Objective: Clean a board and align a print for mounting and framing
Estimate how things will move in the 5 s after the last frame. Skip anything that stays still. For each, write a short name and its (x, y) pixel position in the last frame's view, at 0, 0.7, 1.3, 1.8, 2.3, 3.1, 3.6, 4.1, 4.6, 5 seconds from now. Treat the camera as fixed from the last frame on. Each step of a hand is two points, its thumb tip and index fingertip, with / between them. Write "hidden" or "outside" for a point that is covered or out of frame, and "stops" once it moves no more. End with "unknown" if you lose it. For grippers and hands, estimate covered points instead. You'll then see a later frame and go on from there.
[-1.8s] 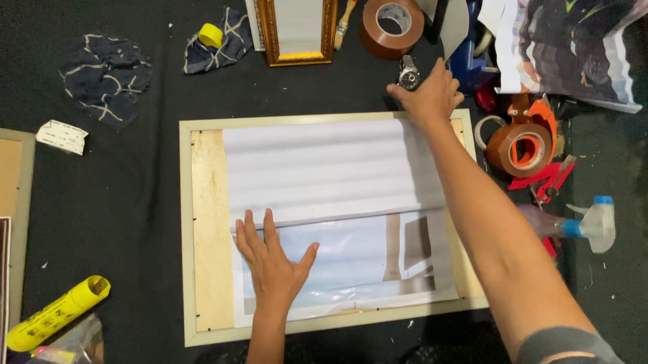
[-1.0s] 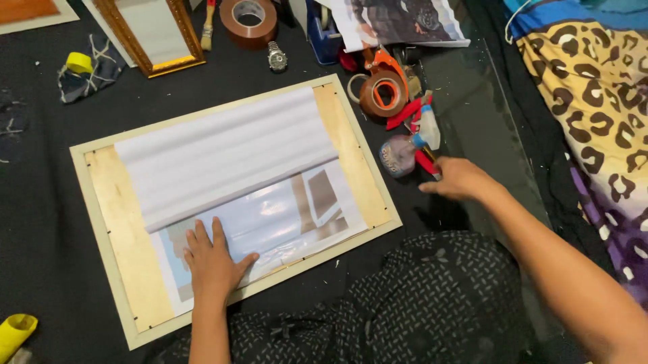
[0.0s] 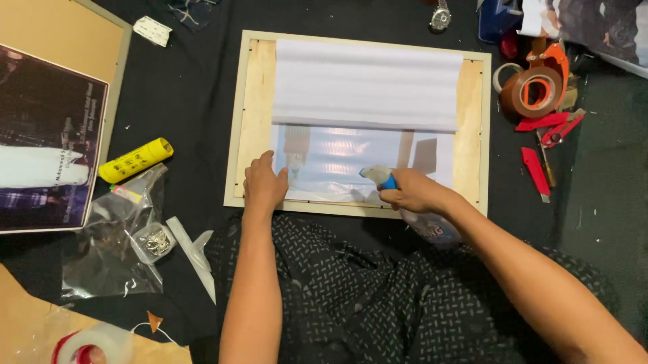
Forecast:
spray bottle with blue and white nozzle: (413, 206) (490, 216) (369, 194) (436, 201) (547, 179) (527, 180) stops
left hand: (286, 172)/(271, 156) (283, 163)/(267, 149) (256, 140)/(254, 137) (258, 146)/(255, 140) (264, 151)/(258, 146) (302, 169)/(294, 163) (292, 189)/(284, 180) (290, 207)/(272, 212) (314, 230)/(298, 229) (336, 230)/(330, 232)
right hand: (379, 199)/(391, 205) (451, 205)/(461, 213) (337, 189)/(342, 173) (410, 198)/(405, 177) (544, 165)/(552, 177) (433, 218)/(437, 201) (354, 280)/(358, 273) (438, 345)/(445, 349) (429, 333)/(429, 331) (410, 186)/(410, 189)

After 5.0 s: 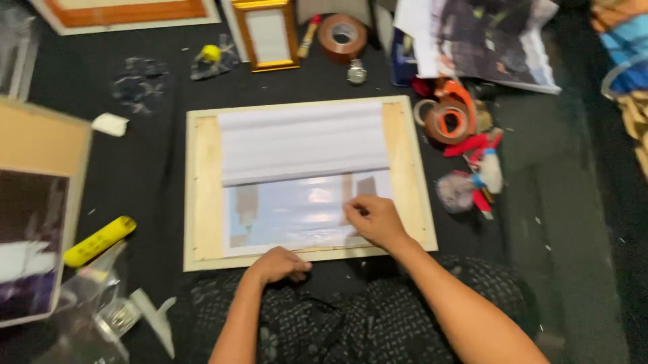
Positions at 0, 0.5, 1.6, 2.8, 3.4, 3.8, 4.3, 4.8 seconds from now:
wrinkled photo print with dark figure: (478, 42) hidden hidden (507, 0) outside (517, 9) (519, 3) (524, 19)
left hand: (309, 266)/(306, 269) (301, 231)/(292, 222) (317, 239)/(307, 225) (294, 190)/(283, 179) stops
right hand: (351, 210)/(353, 212) (355, 211)/(362, 209) (314, 248)/(306, 227) (449, 78)/(454, 54) (502, 18)/(517, 4) (417, 46)/(420, 25) outside (447, 33)/(459, 7)

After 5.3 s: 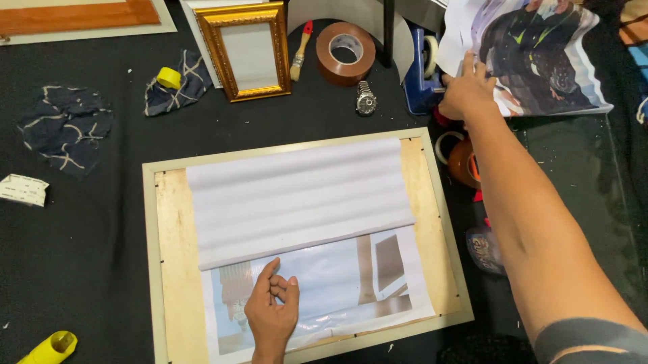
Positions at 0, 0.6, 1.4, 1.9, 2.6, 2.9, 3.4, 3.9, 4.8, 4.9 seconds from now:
wrinkled photo print with dark figure: (526, 59) (549, 57) (524, 100) stops
left hand: (293, 283)/(278, 262) (293, 278)/(278, 259) (304, 303)/(286, 277) (338, 356)/(296, 309) (329, 344)/(294, 308) (313, 344)/(309, 327) (335, 348)/(316, 347) (328, 353)/(313, 348) (337, 356)/(326, 343) (343, 358)/(332, 343)
right hand: (449, 103)/(445, 78) (490, 79)/(507, 29) (373, 361)/(366, 320) outside/(372, 312) outside/(383, 319) outside/(386, 319) outside/(387, 317) (401, 352)/(418, 301) outside outside

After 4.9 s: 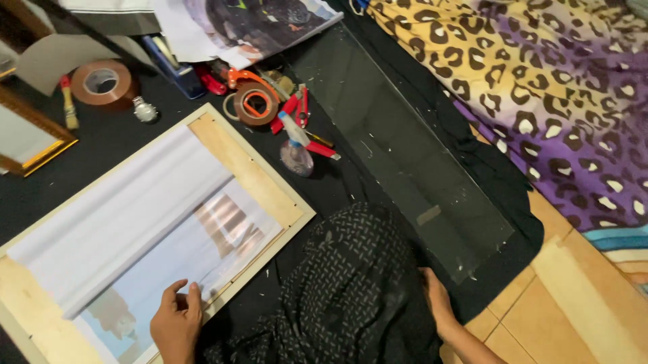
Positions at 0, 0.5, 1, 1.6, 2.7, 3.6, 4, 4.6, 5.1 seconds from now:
left hand: (194, 289)/(185, 286) (201, 281)/(191, 282) (201, 281)/(192, 281) (199, 279)/(192, 279) (187, 284)/(182, 285) (167, 282)/(174, 290) (155, 279)/(149, 268) (146, 275)/(145, 264) (155, 276)/(142, 265)
right hand: (420, 281)/(417, 273) (527, 328)/(534, 340) (537, 291)/(534, 294) (525, 298)/(534, 309) (422, 239)/(413, 238) (261, 265)/(257, 247) (246, 299)/(245, 290) (241, 291)/(243, 285) (239, 291)/(242, 284)

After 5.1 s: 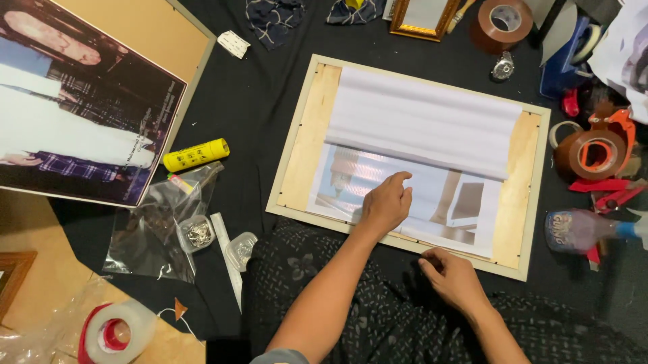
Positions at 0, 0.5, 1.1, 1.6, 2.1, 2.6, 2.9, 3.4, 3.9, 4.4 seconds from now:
stack of white tissues: hidden (94, 298) (244, 206) (252, 208) (247, 213) (216, 214) (201, 235) (199, 220) (199, 220) (233, 209)
single white tissue: hidden hidden hidden hidden hidden hidden (217, 230) (262, 236) (280, 247) (383, 270)
left hand: (407, 191)/(406, 175) (413, 211)/(410, 191) (276, 199)/(275, 194) (246, 182)/(243, 186) (236, 178)/(234, 185) (153, 203)/(173, 192) (156, 229)/(188, 212) (225, 233)/(228, 237) (245, 237)/(246, 233) (250, 220)/(211, 207)
right hand: (425, 264)/(427, 261) (427, 266)/(427, 259) (422, 268)/(422, 260) (422, 269)/(422, 261) (421, 269)/(421, 261) (323, 250)/(323, 229) (230, 240)/(239, 226) (303, 199)/(297, 209) (314, 217)/(318, 219) (394, 266)/(390, 260)

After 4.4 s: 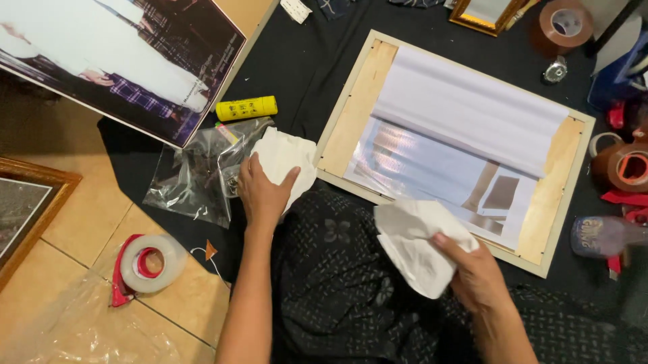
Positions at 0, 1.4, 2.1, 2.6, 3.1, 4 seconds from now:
stack of white tissues: (286, 162) (203, 177) (224, 185) stops
single white tissue: (423, 243) (497, 233) (518, 255) (493, 227) (480, 240) (410, 195)
left hand: (300, 176)/(265, 156) (249, 190)/(194, 157) (493, 232)/(481, 190) (469, 207)/(470, 195) (449, 220)/(455, 207) (372, 173)/(394, 156)
right hand: (438, 240)/(430, 236) (519, 243)/(514, 236) (538, 241)/(528, 238) (513, 239)/(512, 228) (523, 259)/(509, 238) (389, 200)/(404, 184)

